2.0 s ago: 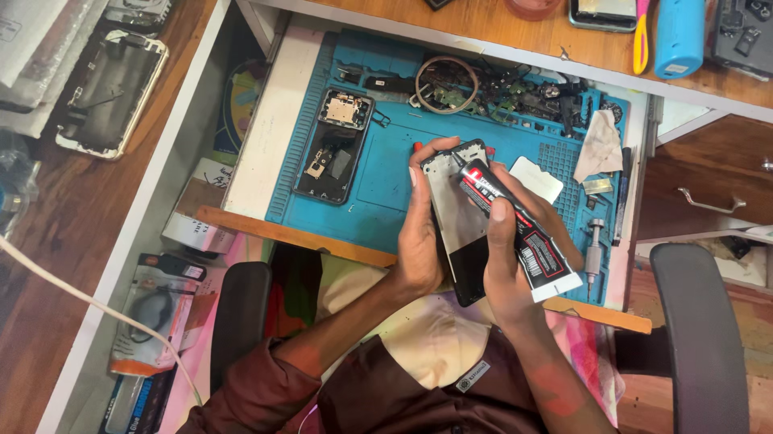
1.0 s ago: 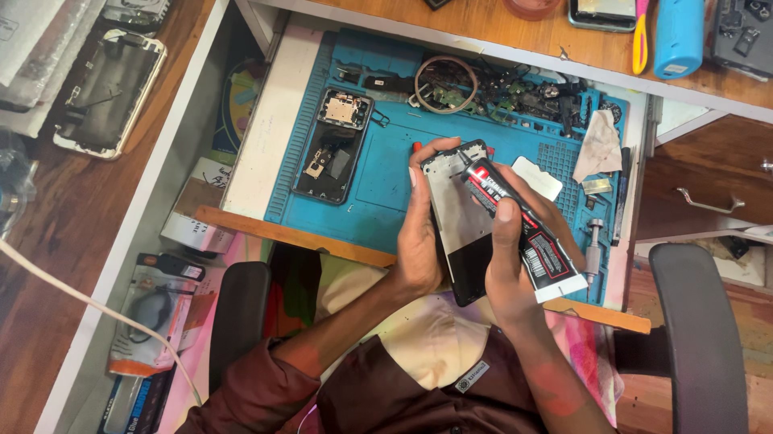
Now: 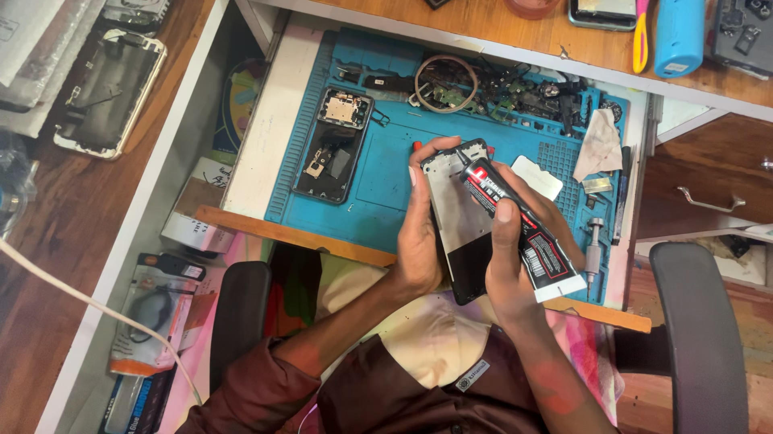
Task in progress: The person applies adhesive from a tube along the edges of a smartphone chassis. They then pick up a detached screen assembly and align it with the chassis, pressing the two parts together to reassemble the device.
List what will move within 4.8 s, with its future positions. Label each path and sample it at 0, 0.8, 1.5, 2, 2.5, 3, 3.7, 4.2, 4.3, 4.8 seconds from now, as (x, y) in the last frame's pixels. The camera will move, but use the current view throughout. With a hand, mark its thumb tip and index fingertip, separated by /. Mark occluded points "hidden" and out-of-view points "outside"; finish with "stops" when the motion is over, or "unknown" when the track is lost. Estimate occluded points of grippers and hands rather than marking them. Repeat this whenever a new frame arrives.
right hand: (504, 202)/(509, 171) (507, 200)/(514, 171) (517, 195)/(524, 167) (517, 195)/(528, 165) (513, 195)/(523, 166) (516, 198)/(527, 168) (505, 199)/(517, 168) (516, 195)/(528, 168) stops

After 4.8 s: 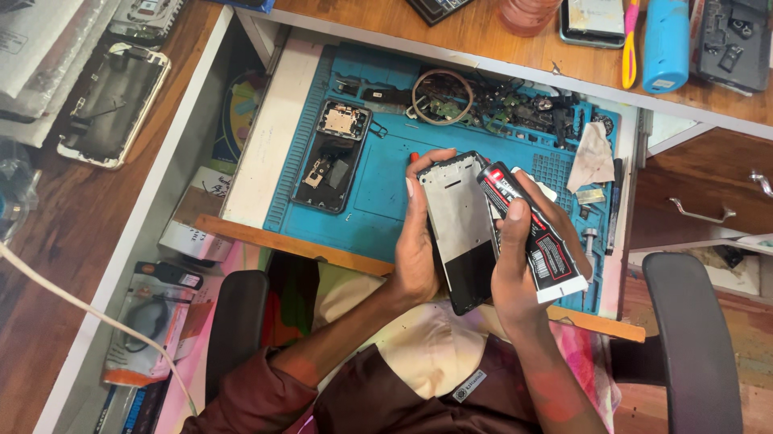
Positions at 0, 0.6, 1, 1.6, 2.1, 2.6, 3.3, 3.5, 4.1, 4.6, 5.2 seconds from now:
silver and black phone chassis: (461, 233) (462, 233) (463, 232) (465, 232) (460, 210) (514, 222) (447, 207) stops
black and red adhesive tube: (531, 233) (527, 234) (530, 233) (534, 233) (594, 226) (624, 209) (535, 258) (479, 265) (468, 266) stops
left hand: (404, 180)/(447, 155) (405, 180)/(446, 157) (406, 180)/(448, 156) (405, 181)/(446, 156) (405, 178)/(411, 125) (387, 172)/(459, 123) (433, 176)/(482, 144) stops
right hand: (514, 205)/(524, 179) (511, 206)/(521, 178) (512, 207)/(523, 179) (518, 204)/(527, 177) (599, 205)/(589, 184) (659, 199)/(630, 174) (529, 237)/(516, 209) (461, 244)/(455, 218) (447, 246)/(444, 218) stops

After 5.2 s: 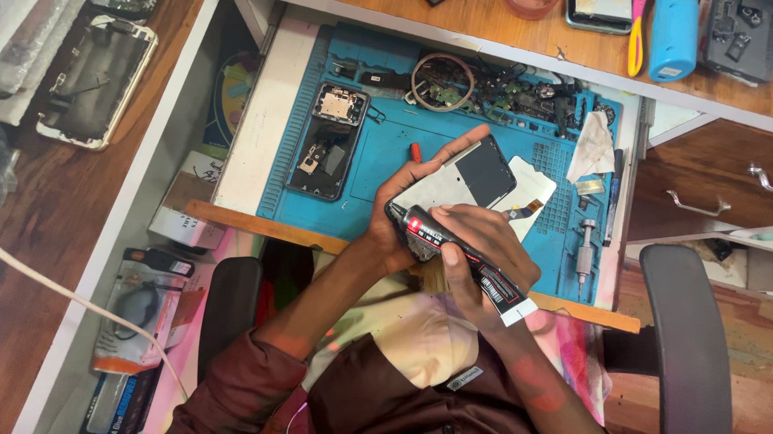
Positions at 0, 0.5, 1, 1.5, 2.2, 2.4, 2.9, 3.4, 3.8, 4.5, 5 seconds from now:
black and red adhesive tube: (465, 259) (473, 255) (472, 258) (482, 250) (480, 252) (483, 251) (479, 254) (489, 247) (475, 259) (479, 255) (489, 246)
right hand: (443, 241)/(441, 212) (452, 233)/(450, 206) (451, 237)/(446, 208) (461, 226)/(459, 200) (463, 229)/(460, 203) (466, 228)/(462, 202) (460, 231)/(457, 205) (472, 222)/(468, 197) (456, 237)/(452, 210) (461, 232)/(456, 207) (472, 221)/(470, 197)

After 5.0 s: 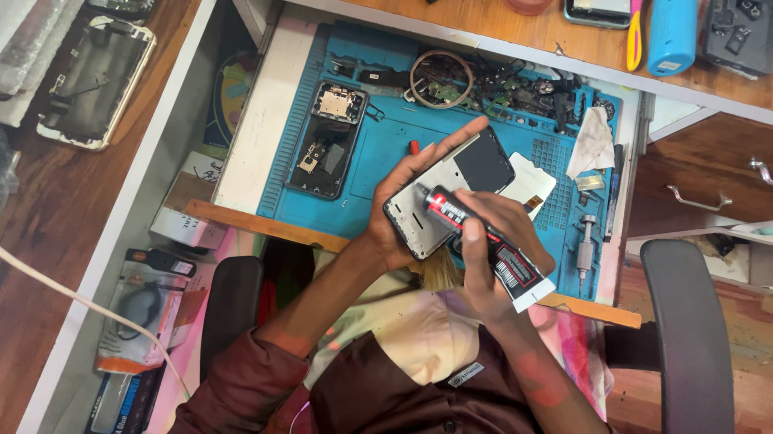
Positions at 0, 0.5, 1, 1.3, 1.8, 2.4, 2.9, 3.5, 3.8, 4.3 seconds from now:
black and red adhesive tube: (487, 244) (491, 241) (492, 240) (498, 236) (497, 237) (508, 230) (497, 234) (506, 234) stops
right hand: (470, 218)/(467, 195) (476, 213)/(471, 191) (478, 213)/(474, 190) (483, 209)/(477, 187) (483, 210)/(476, 185) (494, 200)/(487, 178) (483, 207)/(477, 185) (490, 208)/(486, 185) stops

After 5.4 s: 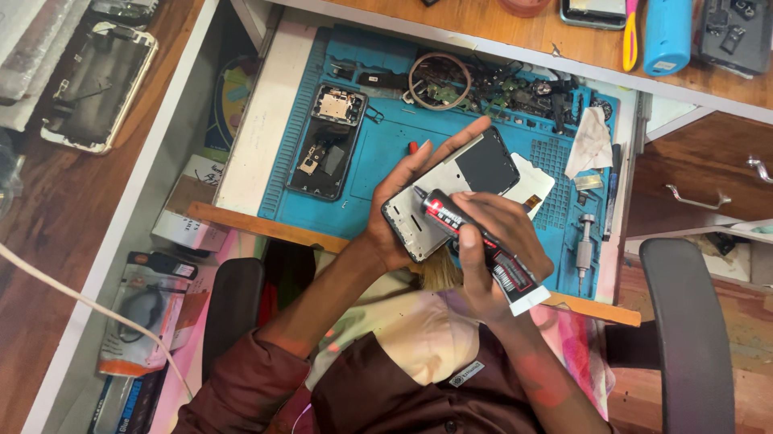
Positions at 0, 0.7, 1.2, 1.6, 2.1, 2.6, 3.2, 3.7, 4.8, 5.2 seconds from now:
black and red adhesive tube: (484, 248) (466, 259) (464, 266) (462, 266) (460, 268) (464, 266) (463, 267) (465, 267) stops
right hand: (465, 223)/(462, 197) (447, 239)/(447, 214) (442, 247)/(442, 220) (440, 250)/(441, 221) (439, 249)/(437, 222) (441, 251)/(439, 224) stops

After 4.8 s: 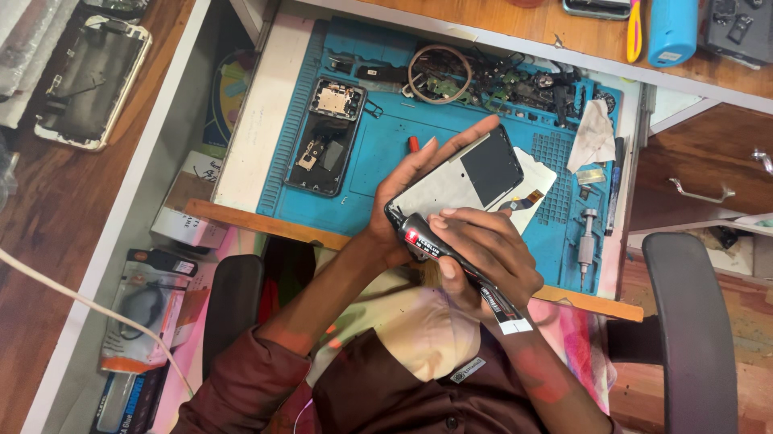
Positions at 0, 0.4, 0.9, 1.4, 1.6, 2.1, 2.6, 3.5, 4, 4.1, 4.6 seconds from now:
black and red adhesive tube: (464, 266) (468, 266) (568, 241) (525, 234) (513, 234) (503, 233) (504, 234) (503, 233) (512, 231) (502, 232) (517, 227)
left hand: (429, 138)/(493, 129) (430, 139)/(494, 129) (412, 133)/(487, 125) (411, 126)/(490, 126) (411, 126)/(490, 129) (410, 129)/(491, 132) (408, 129)/(491, 133) (407, 128)/(491, 135) stops
right hand: (440, 249)/(439, 221) (443, 252)/(441, 221) (565, 216)/(551, 189) (513, 209)/(504, 182) (493, 206)/(490, 181) (482, 207)/(483, 181) (483, 208)/(482, 182) (482, 208)/(482, 182) (494, 201)/(493, 178) (481, 206)/(482, 180) (500, 200)/(495, 176)

